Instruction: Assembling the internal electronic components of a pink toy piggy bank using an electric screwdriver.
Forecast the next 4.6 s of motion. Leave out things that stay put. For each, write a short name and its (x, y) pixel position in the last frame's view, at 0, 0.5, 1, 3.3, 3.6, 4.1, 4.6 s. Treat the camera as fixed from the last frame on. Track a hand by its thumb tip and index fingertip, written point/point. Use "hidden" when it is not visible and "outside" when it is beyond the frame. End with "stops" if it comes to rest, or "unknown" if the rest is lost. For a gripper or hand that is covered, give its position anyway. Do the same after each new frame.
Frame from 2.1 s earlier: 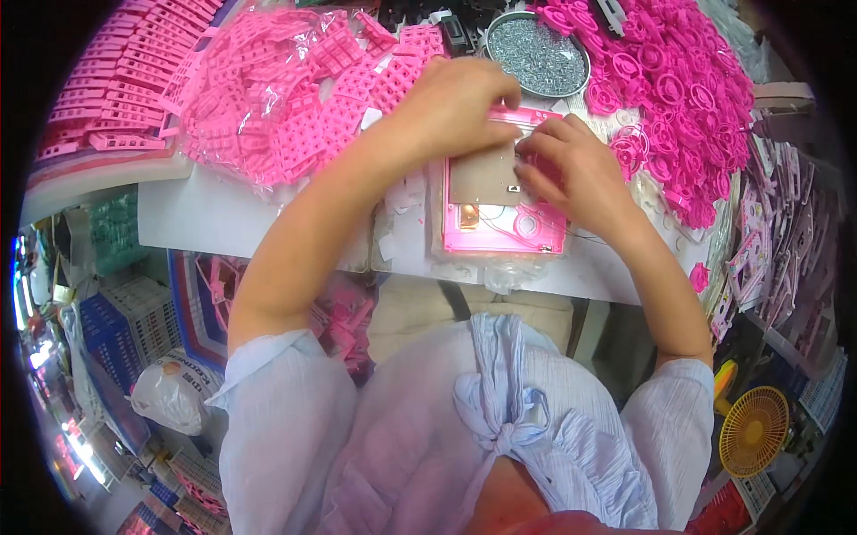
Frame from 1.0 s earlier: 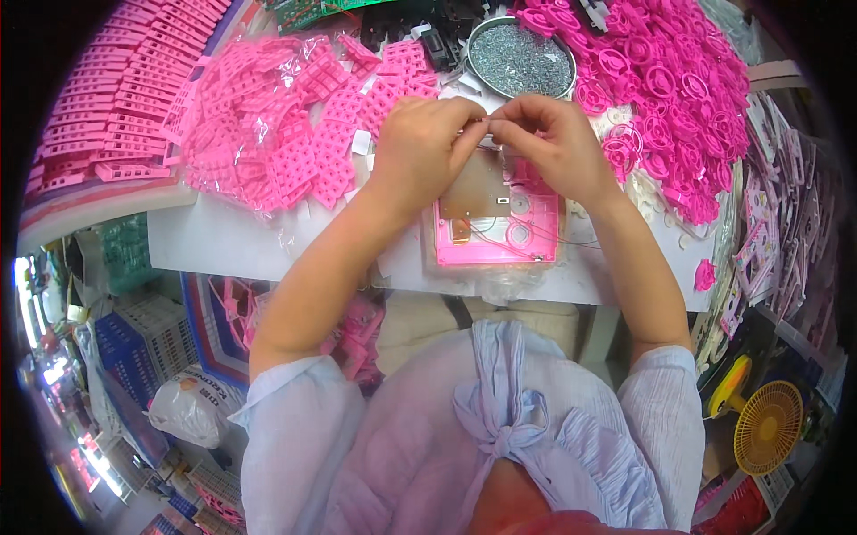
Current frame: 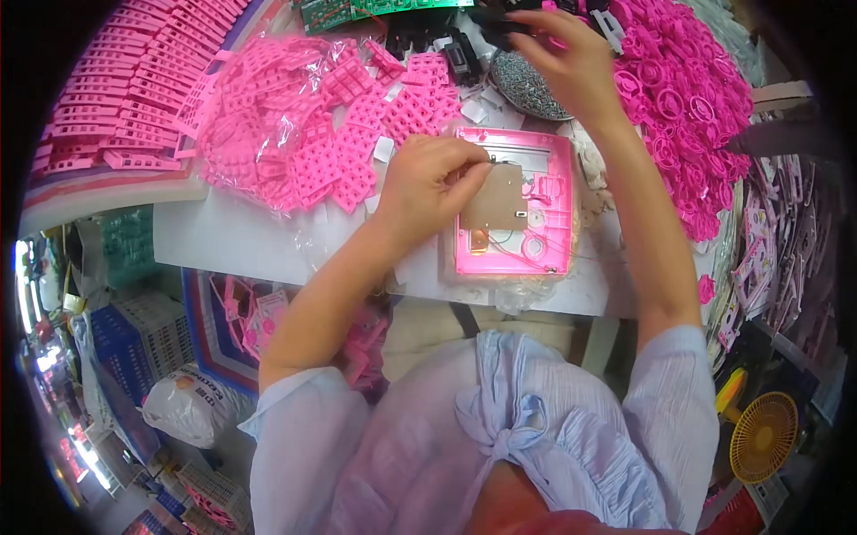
black plastic mechanism module: (499, 27) (505, 189) (506, 196) (501, 195) (501, 195) (501, 195) (517, 196)
gray electric screwdriver: (777, 138) (777, 138) (777, 138) (742, 112) (682, 67) (701, 223) (698, 195)
thin wires with small switch: (491, 160) (495, 167) (498, 171) (464, 160) stops
left hand: (481, 173)/(482, 161) (484, 174)/(486, 165) (479, 188)/(488, 175) (528, 73)/(528, 74) (541, 69)/(536, 61) (517, 224)/(514, 214) (494, 209)/(487, 175)
right hand: (518, 40)/(515, 20) (549, 188)/(561, 145) (529, 220)/(525, 161) (755, 96)/(749, 79) (699, 56)/(659, 28) (657, 241)/(631, 113) (617, 196)/(591, 108)

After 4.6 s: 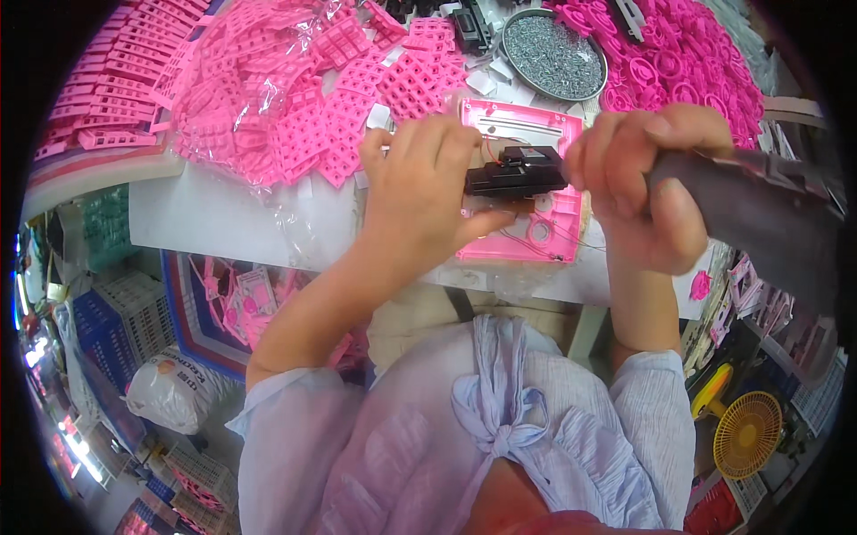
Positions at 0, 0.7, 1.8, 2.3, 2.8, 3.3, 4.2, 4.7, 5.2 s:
black plastic mechanism module: (517, 175) (520, 181) (524, 123) (523, 183) (530, 181) (535, 183) (531, 183) stops
gray electric screwdriver: (730, 203) (704, 194) hidden (761, 85) stops
thin wires with small switch: (473, 134) (473, 134) (473, 134) (473, 134) (473, 134) hidden hidden (532, 152) (532, 155)
left hand: (500, 190)/(495, 153) (498, 209)/(494, 170) (498, 190)/(493, 123) (486, 182)/(481, 138) (488, 203)/(499, 162) (500, 201)/(517, 157) (504, 199)/(520, 153) (510, 153)/(505, 146) (510, 153)/(500, 144)
right hand: (666, 199)/(647, 96) (576, 171)/(576, 120) (534, 99)/(551, 103) (544, 200)/(539, 150) (543, 200)/(550, 150) (544, 198)/(550, 153) (542, 201)/(547, 152) stops

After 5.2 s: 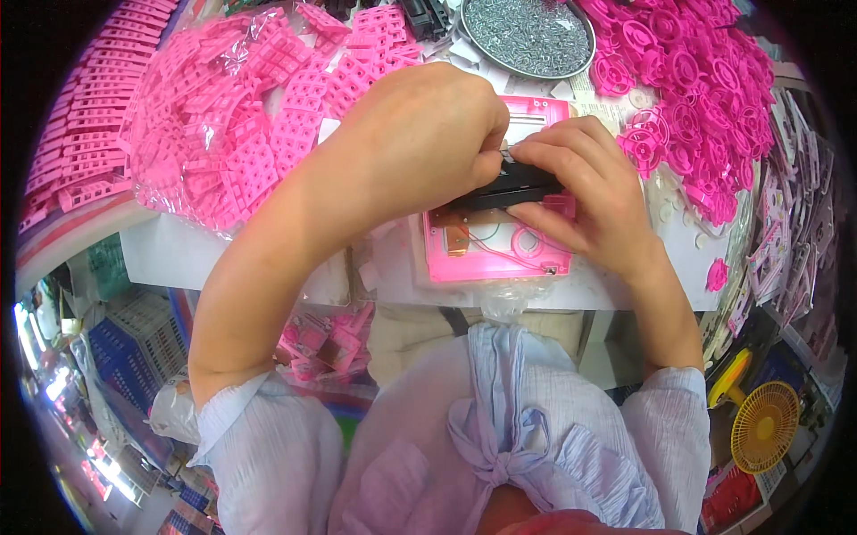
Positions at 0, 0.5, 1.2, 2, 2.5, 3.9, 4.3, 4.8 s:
gray electric screwdriver: hidden hidden hidden (737, 16) (720, 6) (736, 184) (735, 188) (755, 149)
thin wires with small switch: (506, 155) (505, 155) hidden hidden hidden (425, 136) stops
left hand: (482, 154)/(470, 145) (483, 153)/(471, 143) (478, 130)/(474, 122) (476, 219)/(475, 161) (483, 129)/(475, 51) (478, 213)/(468, 167) stops

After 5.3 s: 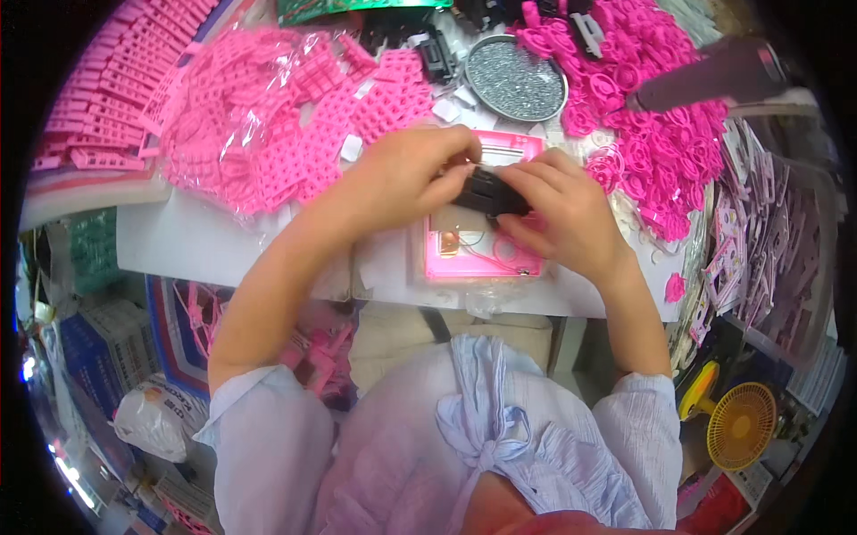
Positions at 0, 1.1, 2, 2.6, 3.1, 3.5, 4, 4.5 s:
black plastic mechanism module: (490, 193) (648, 245) stops
black mechanism module with gray slot: (585, 35) (585, 35) (585, 32) (508, 179) (476, 180) (475, 188) (475, 202) (462, 206)
thin wires with small switch: (475, 165) (480, 173) (460, 156) (463, 160) (451, 150) (468, 172) stops
left hand: (460, 179)/(466, 158) (460, 180)/(463, 171) (448, 165)/(447, 158) (450, 169)/(448, 159) (440, 163)/(437, 154) (453, 171)/(455, 160) (453, 186)/(460, 172) (460, 182)/(455, 174)
right hand: (514, 218)/(504, 172) (499, 235)/(511, 177) (587, 41)/(598, 32) (515, 177)/(491, 148) (504, 206)/(488, 144) (514, 203)/(509, 167) (514, 216)/(493, 177) (503, 221)/(484, 190)

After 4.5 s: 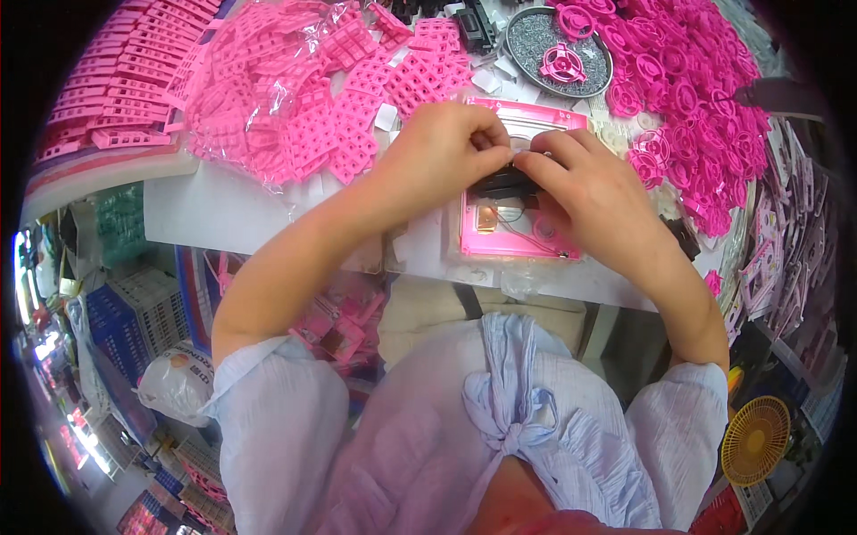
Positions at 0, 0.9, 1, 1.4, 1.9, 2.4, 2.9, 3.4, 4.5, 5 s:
black mechanism module with gray slot: (503, 182) (538, 169) (538, 169) (538, 169) (538, 169) (538, 169) (538, 169) (538, 169) (526, 180) (538, 178)
gray electric screwdriver: (783, 96) (748, 66) (721, 23) hidden hidden (816, 201) (770, 269) (745, 244) (703, 209) (723, 158)
thin wires with small switch: (516, 151) hidden hidden hidden hidden hidden (488, 134) stops
left hand: (502, 157)/(497, 148) (540, 103)/(533, 84) (591, 43)/outside unknown
right hand: (546, 200)/(527, 166) (729, 53)/(728, 37) (673, 17)/outside (662, 34)/(667, 5) (766, 140)/(754, 54) (768, 181)/(773, 86) (727, 315)/(772, 212) (681, 283)/(702, 188) (542, 160)/(574, 116) (599, 137)/(591, 16)

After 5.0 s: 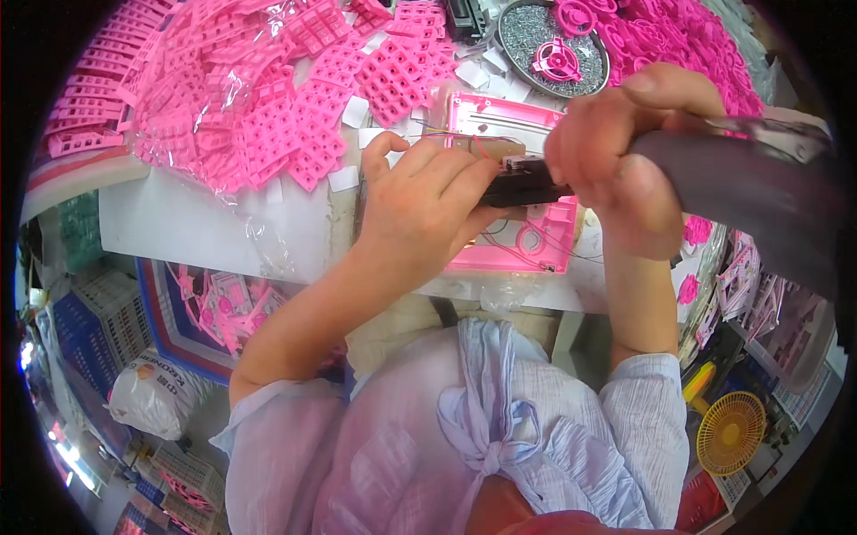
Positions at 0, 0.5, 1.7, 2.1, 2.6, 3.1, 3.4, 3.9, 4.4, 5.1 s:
black mechanism module with gray slot: (522, 185) (526, 166) (521, 182) (519, 182) (524, 179) (522, 184) (523, 181) (520, 180) (539, 122) (526, 126)
gray electric screwdriver: (730, 185) (769, 100) (769, 100) (769, 100) (769, 100) (769, 100) (769, 100) (769, 100) (769, 100) hidden
left hand: (489, 214)/(494, 168) (492, 200)/(471, 125) (473, 207)/(474, 169) (471, 210)/(474, 173) (474, 203)/(489, 150) (490, 203)/(508, 160) (491, 201)/(507, 155) (491, 207)/(501, 125) (483, 199)/(485, 114) (508, 95)/(497, 66)
right hand: (633, 173)/(634, 23) (552, 193)/(547, 151) (551, 202)/(552, 152) (551, 202)/(550, 154) (552, 198)/(555, 155) (545, 198)/(548, 159) (545, 199)/(549, 159) (544, 200)/(548, 157) (547, 105)/(547, 118) (709, 145)/(727, 114)

